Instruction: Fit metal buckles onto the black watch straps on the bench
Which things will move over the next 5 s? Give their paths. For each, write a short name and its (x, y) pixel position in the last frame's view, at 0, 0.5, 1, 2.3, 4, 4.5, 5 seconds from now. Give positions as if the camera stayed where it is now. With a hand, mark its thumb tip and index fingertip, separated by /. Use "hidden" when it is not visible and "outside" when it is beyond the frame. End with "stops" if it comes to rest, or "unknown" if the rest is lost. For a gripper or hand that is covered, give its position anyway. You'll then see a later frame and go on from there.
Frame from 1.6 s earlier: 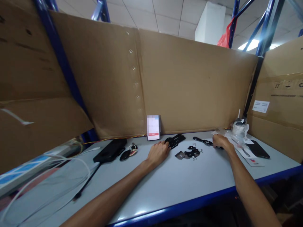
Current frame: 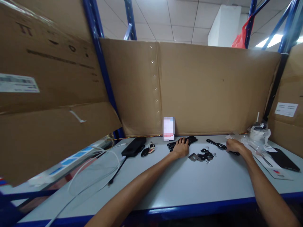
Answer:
black watch strap: (221, 146) (221, 147) (221, 146) (193, 147) (187, 145) stops
left hand: (188, 147)/(188, 140) (188, 146)/(187, 139) (188, 146)/(187, 138) (188, 145)/(189, 145) (189, 147)/(185, 156) stops
right hand: (229, 150)/(228, 149) (229, 151)/(228, 149) (229, 151)/(228, 149) (199, 149)/(202, 150) (193, 148)/(188, 149) stops

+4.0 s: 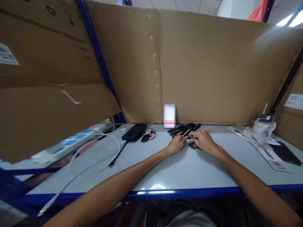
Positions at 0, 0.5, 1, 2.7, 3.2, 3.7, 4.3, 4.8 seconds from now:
right hand: (194, 137)/(189, 137) (195, 136)/(189, 136) (195, 136)/(188, 136) (198, 138)/(192, 139) (199, 138)/(194, 140) (198, 138)/(188, 138) (193, 134)/(195, 135) (195, 139)/(192, 139)

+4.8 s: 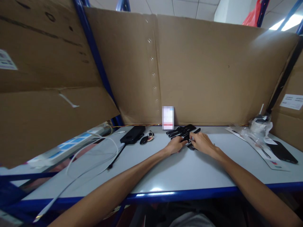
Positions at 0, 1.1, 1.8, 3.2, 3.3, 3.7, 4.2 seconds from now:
black watch strap: (188, 137) (189, 138) (183, 131) (188, 140) (188, 140) (189, 133) (192, 122)
left hand: (187, 141)/(184, 146) (189, 138)/(185, 148) (181, 133)/(177, 141) (183, 142)/(180, 145) (183, 142)/(180, 144) (186, 137)/(183, 139) (189, 131)/(189, 134)
right hand: (194, 140)/(191, 140) (194, 142)/(190, 142) (205, 147)/(204, 150) (202, 137)/(202, 139) (202, 137)/(202, 139) (198, 135)/(197, 133) (193, 130)/(196, 135)

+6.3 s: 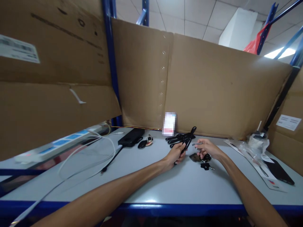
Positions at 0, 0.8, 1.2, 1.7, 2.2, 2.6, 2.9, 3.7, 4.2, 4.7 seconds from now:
black watch strap: (187, 143) (187, 143) (190, 145) (191, 146) (187, 145) (187, 145) (186, 144) (191, 145) (191, 146) (191, 148)
left hand: (187, 142)/(186, 149) (187, 139)/(184, 151) (189, 141)/(186, 153) (192, 146)/(188, 152) (186, 141)/(184, 149) (187, 142)/(184, 150) (186, 144)/(183, 151) (193, 147)/(188, 153) stops
right hand: (193, 146)/(197, 146) (191, 150)/(197, 150) (191, 152)/(196, 152) (192, 153)/(194, 152) (199, 146)/(202, 146) (193, 147)/(198, 145) (193, 150)/(196, 147) (192, 151)/(195, 152) stops

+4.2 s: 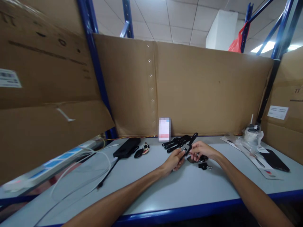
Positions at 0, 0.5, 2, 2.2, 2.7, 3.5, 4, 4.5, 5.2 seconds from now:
black watch strap: (187, 148) (188, 150) (185, 150) (185, 149) (186, 151) (185, 154) (185, 148) stops
small black buckle piece: hidden hidden (200, 153) (200, 153) (203, 147) (186, 151) (185, 147) stops
right hand: (188, 153)/(191, 155) (189, 153)/(190, 155) (211, 152)/(209, 153) (206, 154)/(206, 152) (202, 148)/(204, 148) (186, 150)/(186, 150) (188, 151)/(189, 151) stops

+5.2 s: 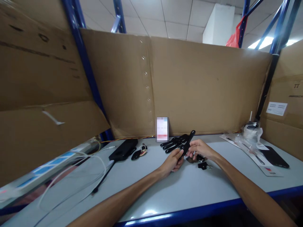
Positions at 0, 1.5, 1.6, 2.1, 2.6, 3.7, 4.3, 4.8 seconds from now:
black watch strap: (185, 147) (186, 149) (187, 148) (183, 147) (184, 147) (186, 150) (186, 152) (186, 153)
right hand: (188, 151)/(188, 152) (184, 146)/(185, 150) (184, 146)/(186, 150) (198, 136)/(199, 141) unknown

